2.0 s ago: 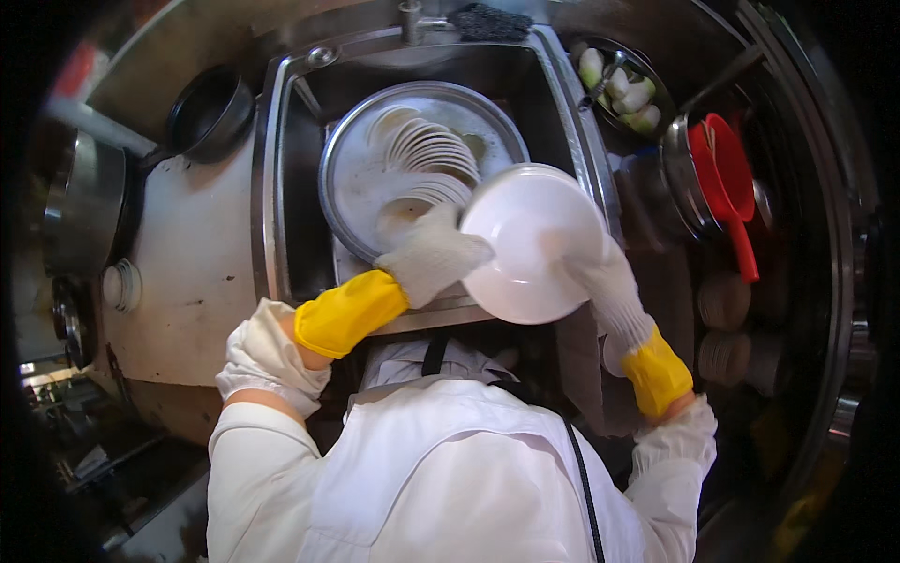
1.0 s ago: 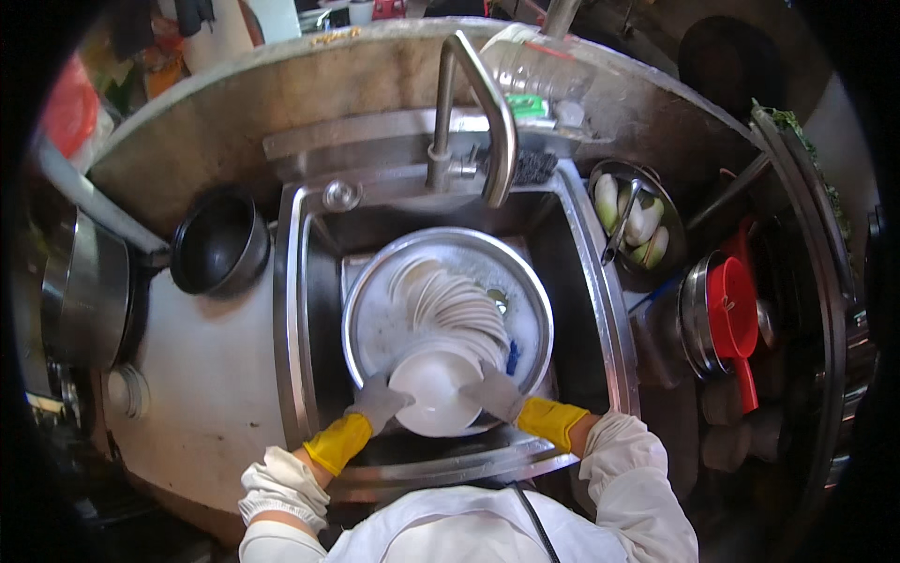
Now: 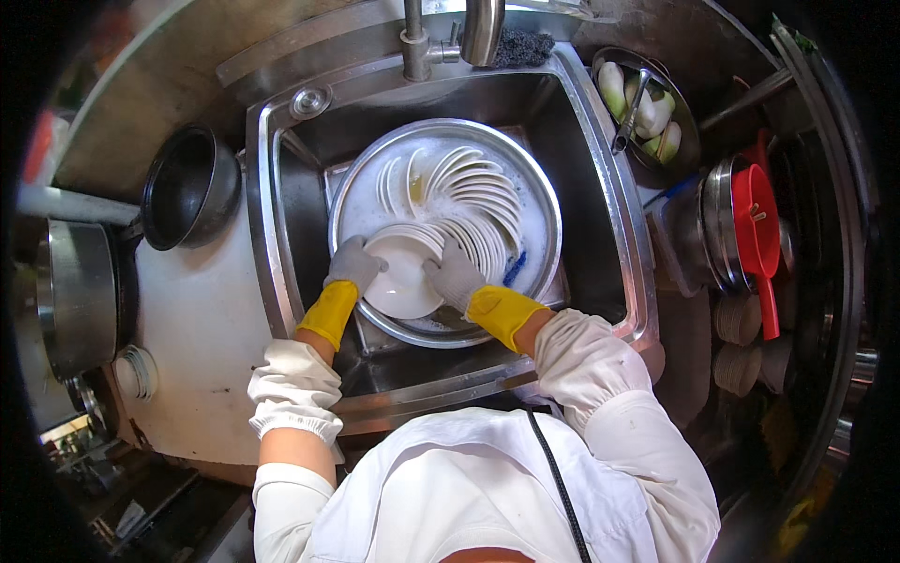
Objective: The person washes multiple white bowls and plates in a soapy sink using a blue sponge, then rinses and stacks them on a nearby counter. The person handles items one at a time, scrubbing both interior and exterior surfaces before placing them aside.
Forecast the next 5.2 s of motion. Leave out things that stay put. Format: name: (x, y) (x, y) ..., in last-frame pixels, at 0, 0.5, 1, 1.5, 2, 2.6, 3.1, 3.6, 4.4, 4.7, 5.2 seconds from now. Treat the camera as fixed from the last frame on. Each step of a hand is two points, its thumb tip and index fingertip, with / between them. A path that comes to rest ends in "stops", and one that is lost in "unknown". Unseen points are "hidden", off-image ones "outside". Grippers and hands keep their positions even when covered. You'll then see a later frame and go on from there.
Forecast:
blue sponge cloth: (515, 267) (515, 267) (519, 261) (524, 254) (529, 247) (520, 235) hidden hidden hidden hidden hidden
left hand: (384, 264)/(367, 249) (396, 259)/(376, 231) (417, 296)/(425, 260) (406, 275)/(420, 247) (382, 271)/(385, 256) (384, 226)/(385, 226) (405, 231)/(407, 228) (358, 252)/(355, 255) (415, 244)/(420, 234) (394, 243)/(392, 241) (387, 274)/(388, 266)
right hand: (427, 263)/(445, 245) (477, 248)/(479, 243) (509, 263)/(510, 257) (508, 255)/(510, 255) (529, 202)/(514, 205) (528, 213)/(521, 213) (514, 259)/(513, 254) (508, 245)/(511, 249) (509, 255)/(511, 255) (504, 250)/(507, 253) (501, 246)/(504, 248)

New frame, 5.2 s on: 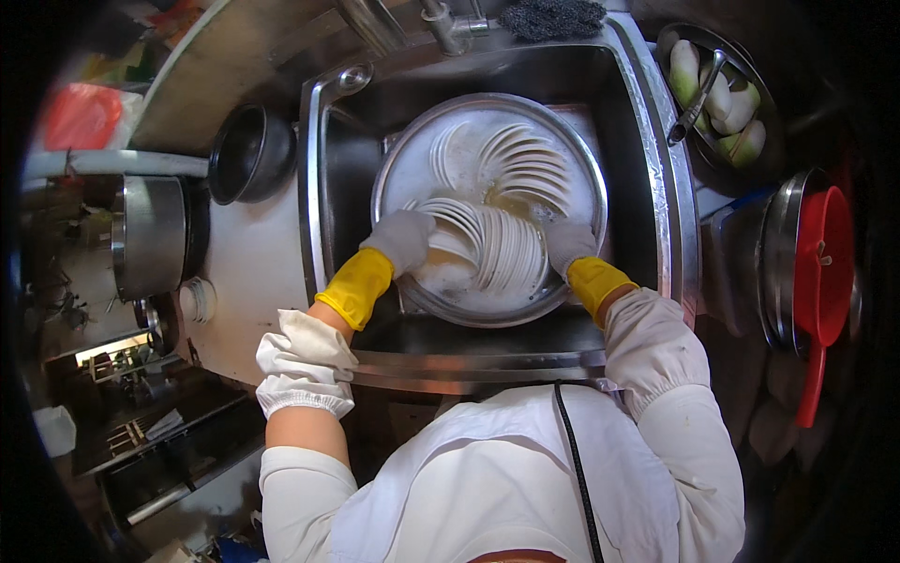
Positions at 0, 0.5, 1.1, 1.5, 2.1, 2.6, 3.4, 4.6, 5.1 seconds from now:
white ceramic bowl: (437, 256) (429, 238) (457, 197) (440, 208) (468, 214) (445, 218) (451, 209) (436, 222) (418, 211)
blue sponge cloth: hidden (560, 249) (436, 208) (450, 182) (427, 198) (437, 251) (504, 236) (418, 195) (475, 205)
left hand: (421, 244)/(425, 235) (405, 244)/(409, 229) (420, 195)/(418, 177) (409, 198)/(412, 193) (411, 201)/(422, 202) (412, 207)/(412, 197) (412, 217)/(410, 213) (417, 220)/(424, 198) (379, 215)/(387, 198)
right hand: (552, 230)/(557, 233) (558, 228)/(562, 221) (454, 234)/(437, 205) (448, 217)/(447, 204) (426, 218)/(423, 202) (436, 264)/(434, 252) (482, 202)/(476, 192) (404, 199)/(405, 162) (462, 169)/(462, 167)

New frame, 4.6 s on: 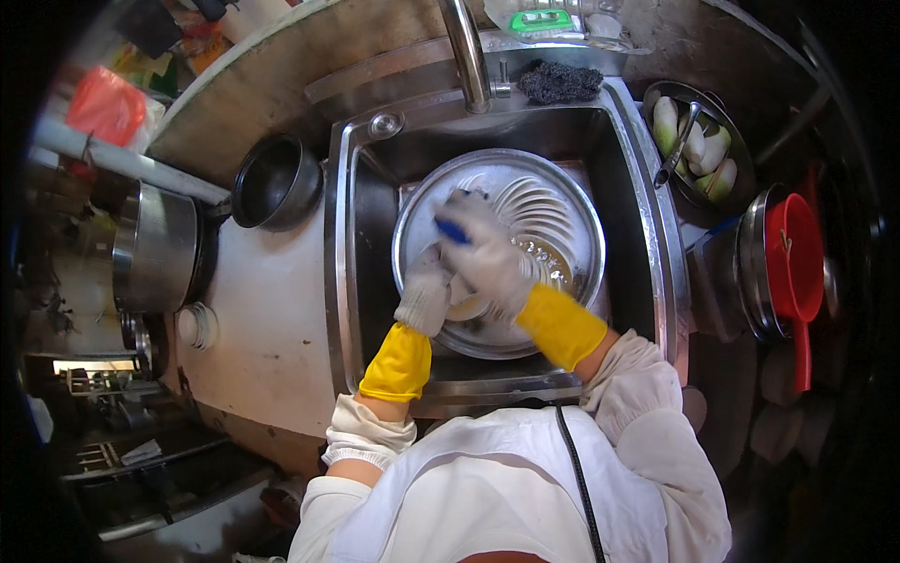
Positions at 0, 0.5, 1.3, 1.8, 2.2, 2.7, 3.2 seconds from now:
white ceramic bowl: (457, 260) (441, 250) (449, 266) (279, 302) (295, 325) stops
white ceramic bowl: (464, 300) (464, 300) (464, 300) (464, 300) (464, 300) (454, 276) (452, 274)
blue sponge cloth: (453, 229) (490, 247) (492, 252) (510, 271) (487, 272) (466, 275) (433, 303)
left hand: (445, 255)/(448, 238) (410, 249)/(414, 236) (421, 279)/(421, 254) (287, 305)/(287, 308) (352, 304)/(348, 286) (444, 316)/(446, 316) (432, 281)/(443, 290)
right hand: (441, 232)/(441, 201) (481, 213)/(478, 213) (479, 214)/(483, 216) (513, 240)/(509, 250) (476, 263)/(478, 247) (455, 316)/(447, 299) (431, 311)/(428, 303)

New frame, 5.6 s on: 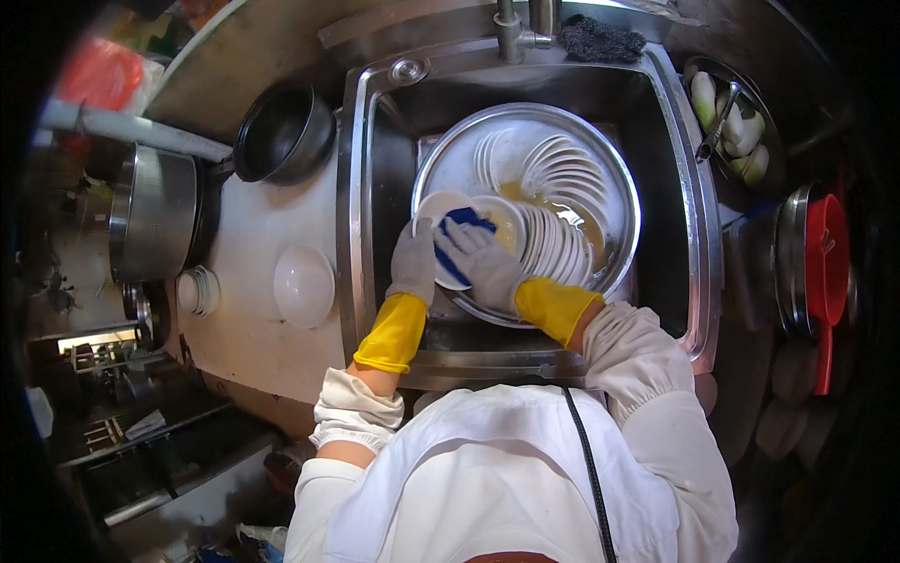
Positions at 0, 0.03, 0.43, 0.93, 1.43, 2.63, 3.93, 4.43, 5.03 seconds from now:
white ceramic bowl: (450, 239) (450, 242) (446, 236) (438, 193) (429, 221) (455, 228) (300, 288) stops
white ceramic bowl: (496, 232) (496, 232) (496, 232) (496, 232) (496, 232) (496, 232) (481, 232) (486, 232) (437, 236)
blue sponge cloth: (460, 239) (468, 235) (500, 204) (481, 238) (477, 212) (470, 217) (486, 237) (454, 266) (473, 234)
left hand: (420, 221)/(417, 221) (420, 221)/(416, 220) (415, 236)/(413, 237) (430, 216)/(431, 202) (422, 224)/(425, 215) (443, 209)/(446, 212) (460, 263)/(457, 278) (454, 232)/(468, 247) (417, 232)/(408, 217)
right hand: (459, 275)/(439, 231) (470, 272)/(447, 229) (476, 228)/(475, 214) (472, 189)/(476, 189) (469, 215)/(466, 197) (453, 179)/(461, 163) (485, 281)/(473, 255) (461, 275)/(453, 255) (472, 247)/(467, 231)

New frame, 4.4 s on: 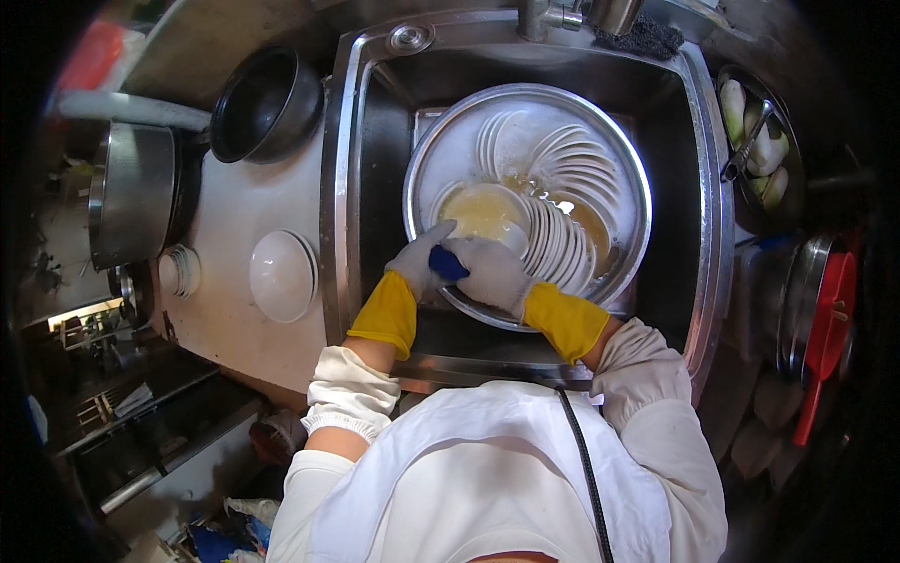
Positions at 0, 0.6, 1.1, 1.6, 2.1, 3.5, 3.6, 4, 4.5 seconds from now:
white ceramic bowl: (484, 225) (430, 227) (439, 218) (449, 203) (454, 228) (463, 211) (470, 197) (425, 201) (435, 220)
blue sponge cloth: (447, 262) (470, 223) (464, 228) (470, 226) (472, 249) (490, 259) (492, 260) (485, 218) (427, 227)
left hand: (449, 221)/(463, 235) (409, 219)/(399, 199) (417, 196)/(422, 200) (416, 195)/(404, 195) (439, 213)/(436, 199) (422, 215)/(415, 193) (447, 225)/(457, 190) (390, 193)/(404, 193) (440, 218)/(439, 211)
right hand: (454, 270)/(446, 247) (468, 236)/(462, 217) (455, 260)/(435, 227) (443, 256)/(430, 227) (466, 275)/(432, 245) (490, 190)/(478, 187) (497, 171)/(489, 174) (474, 223)/(475, 193) (426, 237)/(423, 192)

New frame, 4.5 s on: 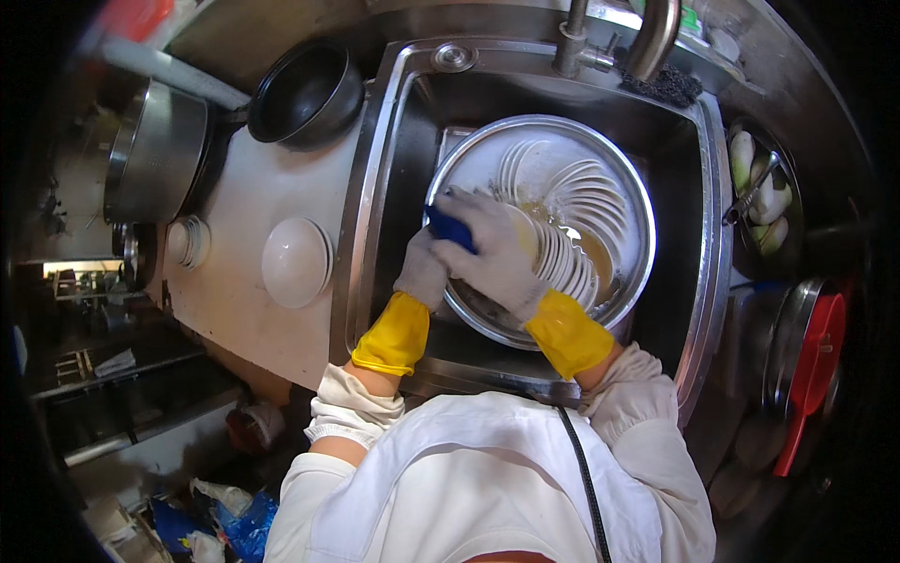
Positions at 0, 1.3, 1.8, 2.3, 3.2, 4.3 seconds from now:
white ceramic bowl: (453, 229) (431, 208) (348, 213) (286, 269) stops
white ceramic bowl: (509, 239) (509, 239) (509, 239) (509, 239) (491, 236) (477, 239)
blue sponge cloth: (451, 229) (495, 229) (526, 230) (538, 235) (520, 229) (503, 210)
left hand: (459, 228)/(458, 222) (418, 220)/(417, 206) (333, 249)/(332, 232) (314, 282)/(310, 272) (466, 243)/(445, 244) (453, 211)/(454, 221)
right hand: (446, 241)/(449, 199) (490, 227)/(491, 221) (526, 220)/(525, 211) (541, 220)/(538, 212) (516, 234)/(517, 222) (478, 229)/(481, 206)

